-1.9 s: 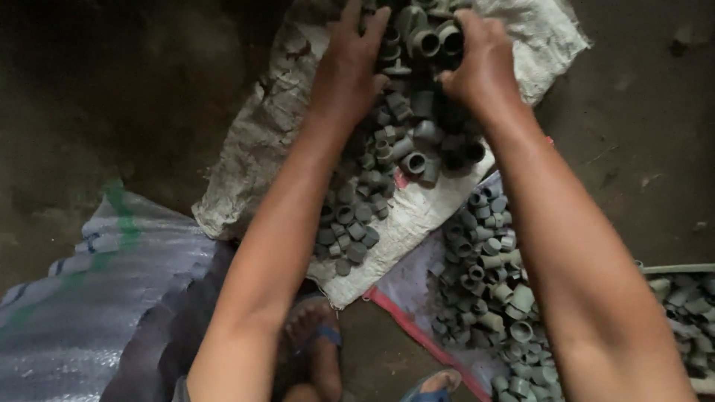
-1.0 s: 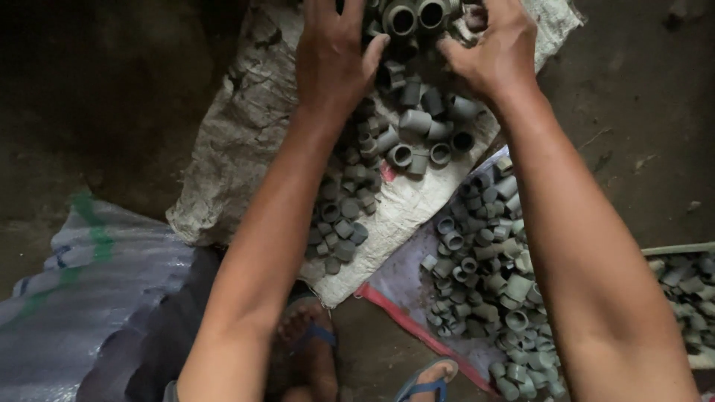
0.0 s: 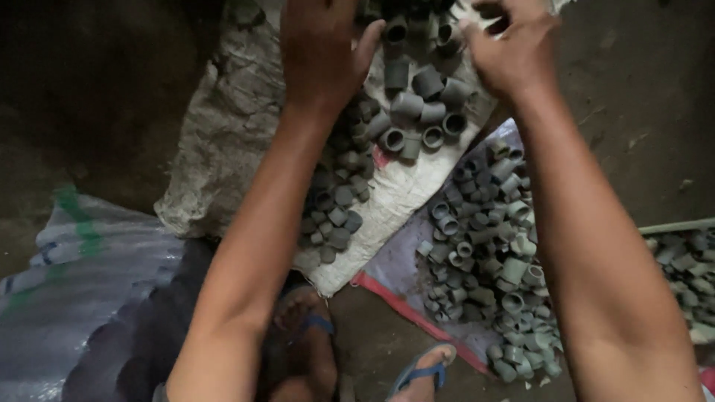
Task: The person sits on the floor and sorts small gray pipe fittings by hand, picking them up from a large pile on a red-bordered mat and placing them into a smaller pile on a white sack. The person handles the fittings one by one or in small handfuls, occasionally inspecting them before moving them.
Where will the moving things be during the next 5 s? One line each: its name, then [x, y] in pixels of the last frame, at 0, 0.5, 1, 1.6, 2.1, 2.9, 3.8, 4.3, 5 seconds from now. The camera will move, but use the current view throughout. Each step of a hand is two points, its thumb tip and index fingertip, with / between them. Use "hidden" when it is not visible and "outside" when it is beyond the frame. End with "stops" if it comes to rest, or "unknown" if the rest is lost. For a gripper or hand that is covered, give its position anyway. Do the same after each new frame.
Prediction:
short gray pipe coupling: [447, 33] [447, 33] [480, 41] hidden hidden hidden hidden hidden hidden
bunch of wide gray pipe couplings: [416, 112] [416, 112] [416, 112] [452, 101] [440, 101] stops
left hand: [381, 23]/outside [389, 94]/[407, 67] [382, 135]/[410, 56] [412, 115]/[438, 68] [343, 62]/[345, 35] [373, 63]/[377, 40] [296, 95]/[311, 74] [308, 167]/[286, 165] [283, 149]/[288, 95]
right hand: [463, 19]/[470, 10] [482, 83]/[489, 37] [471, 50]/[484, 46] [460, 134]/[489, 72] [407, 144]/[419, 124] [501, 139]/[513, 121] [359, 249]/[359, 216] [347, 228]/[336, 195] [358, 221]/[365, 181]

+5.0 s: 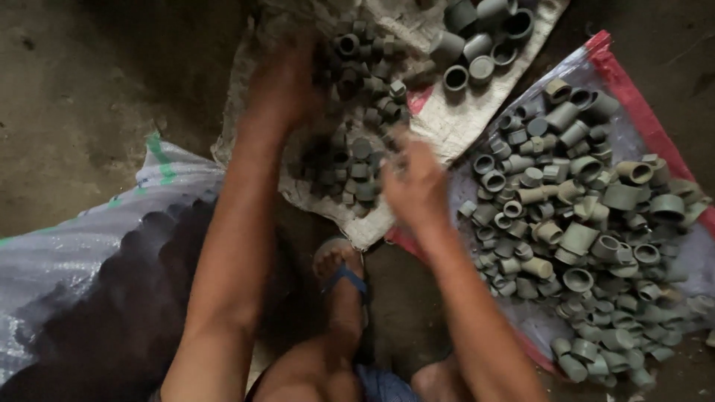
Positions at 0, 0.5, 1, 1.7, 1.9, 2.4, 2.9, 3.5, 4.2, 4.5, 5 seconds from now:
bunch of small dark gray fittings: [363, 73] [362, 61] [346, 45] [352, 67] stops
left hand: [315, 94]/[319, 40] [324, 99]/[326, 13] [316, 75]/[320, 13] [322, 128]/[327, 125] [318, 130]/[336, 125] [335, 170]/[333, 144] [652, 382]/[650, 374] [468, 240]/[463, 221] [513, 226]/[507, 200] [563, 321]/[561, 277] [604, 348]/[613, 318]
right hand: [385, 166]/[394, 125] [376, 120]/[398, 42] [408, 92]/[408, 49] [380, 172]/[366, 147] [385, 178]/[369, 147] [633, 347]/[624, 310] outside outside outside outside outside

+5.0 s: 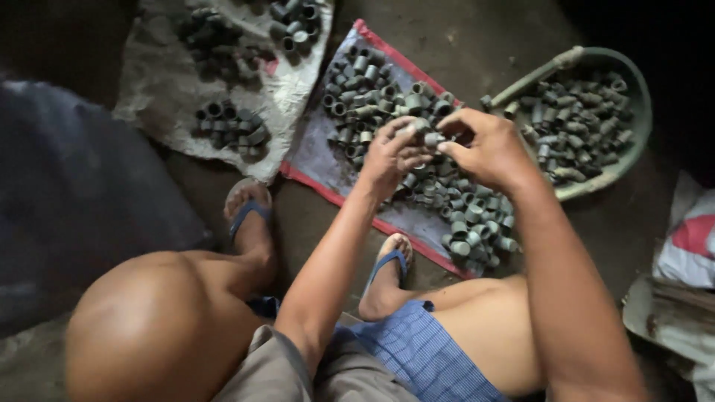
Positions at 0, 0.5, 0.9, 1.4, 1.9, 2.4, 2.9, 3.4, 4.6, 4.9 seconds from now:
smooth gray pipe cap: hidden hidden hidden [339, 106] [345, 94] [452, 126] [432, 124] [450, 125] [422, 140] [423, 136]
gray threaded pipe plug: [433, 140] hidden hidden hidden hidden [476, 133] [493, 121] hidden [442, 149] hidden
left hand: [415, 130]/[415, 120] [308, 116]/[300, 112] [246, 123]/[222, 110] [346, 118]/[345, 105] [345, 94]/[346, 99] [435, 124]/[454, 128] [419, 120]/[435, 125] [428, 127]/[433, 121] [429, 143]/[413, 115] [415, 134]/[411, 122]
right hand: [441, 151]/[438, 129] [445, 180]/[444, 144] [468, 181]/[466, 149] [469, 166]/[465, 140] [464, 157]/[459, 132] [471, 134]/[471, 118] [508, 119]/[497, 106] [458, 126]/[466, 110] [440, 130]/[437, 127] [435, 129]/[433, 124]

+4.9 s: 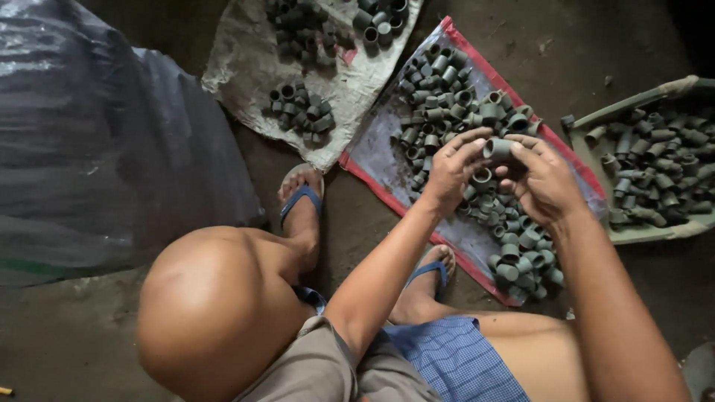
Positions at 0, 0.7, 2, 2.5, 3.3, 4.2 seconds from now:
smooth gray pipe cap: [498, 150] [432, 163] [389, 152] [400, 132] [404, 143] [400, 211]
left hand: [490, 147]/[487, 133] [390, 145]/[406, 150] [386, 157]/[396, 161] [398, 178]/[410, 185] [425, 133]/[406, 155] [406, 218]/[407, 199]
right hand: [513, 144]/[511, 138] [442, 161]/[432, 163] [391, 131]/[386, 137] [403, 117]/[398, 118] [420, 135]/[386, 138] [407, 218]/[406, 204]

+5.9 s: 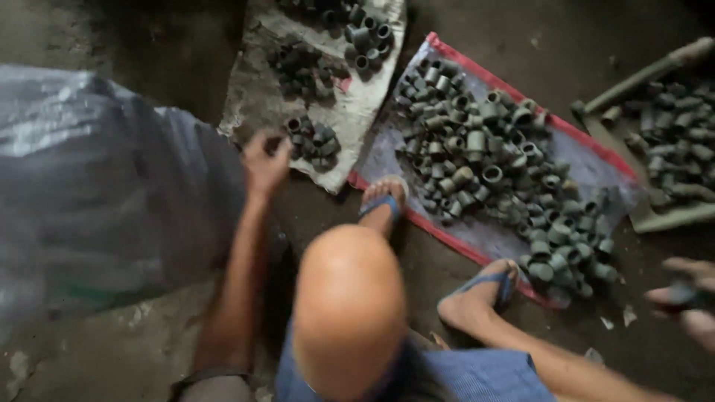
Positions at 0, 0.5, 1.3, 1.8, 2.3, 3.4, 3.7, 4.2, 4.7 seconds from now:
smooth gray pipe cap: [681, 295] [453, 225] [393, 213] [386, 225] [383, 223] [383, 212] [376, 179] stops
left hand: [286, 141]/[284, 137] [329, 152]/[323, 143] [324, 171]/[322, 164] [303, 155]/[293, 147] [305, 166]/[295, 146] [311, 134]/[313, 128] [359, 168]/[361, 165] [306, 116]/[297, 102] [296, 121]/[307, 109]
right hand: [677, 310]/[668, 267] [452, 228]/[449, 220] [380, 210]/[382, 210] [372, 220]/[373, 218] [370, 217]/[372, 217] [372, 211]/[372, 209] [370, 178]/[369, 179] [389, 156]/[373, 166] [377, 168]/[376, 166]

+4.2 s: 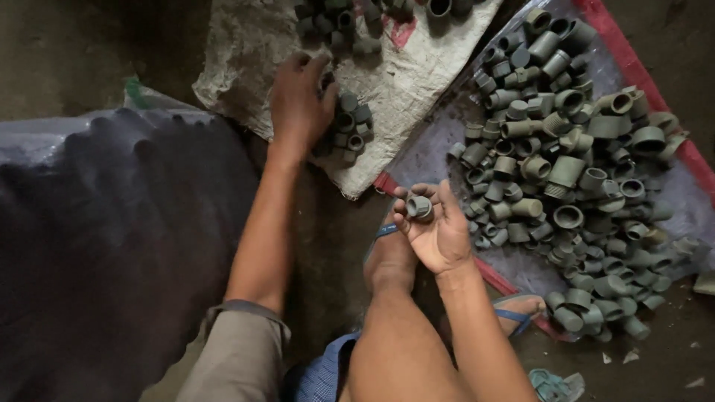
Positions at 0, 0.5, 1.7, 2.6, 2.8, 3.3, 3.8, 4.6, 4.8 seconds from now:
smooth gray pipe cap: [419, 209] [415, 201] [426, 210] [419, 200] [414, 198] [390, 220] [369, 102] hidden hidden
small gray pipe plug: hidden hidden [365, 117] [401, 211] [387, 194] hidden hidden hidden hidden
left hand: [334, 82]/[324, 55] [318, 103]/[338, 86] [374, 129]/[370, 121] [411, 214]/[413, 198] [384, 184]/[399, 176] [403, 178]/[418, 189] [395, 96]/[388, 104] [342, 102]/[347, 87] [358, 99]/[360, 91]
right hand: [444, 183]/[418, 191] [422, 192]/[421, 186] [441, 199]/[424, 192] [424, 207]/[423, 192] [413, 208]/[425, 192] [368, 228]/[387, 188] [402, 235]/[411, 211] [400, 243]/[400, 224] [402, 240]/[401, 224]

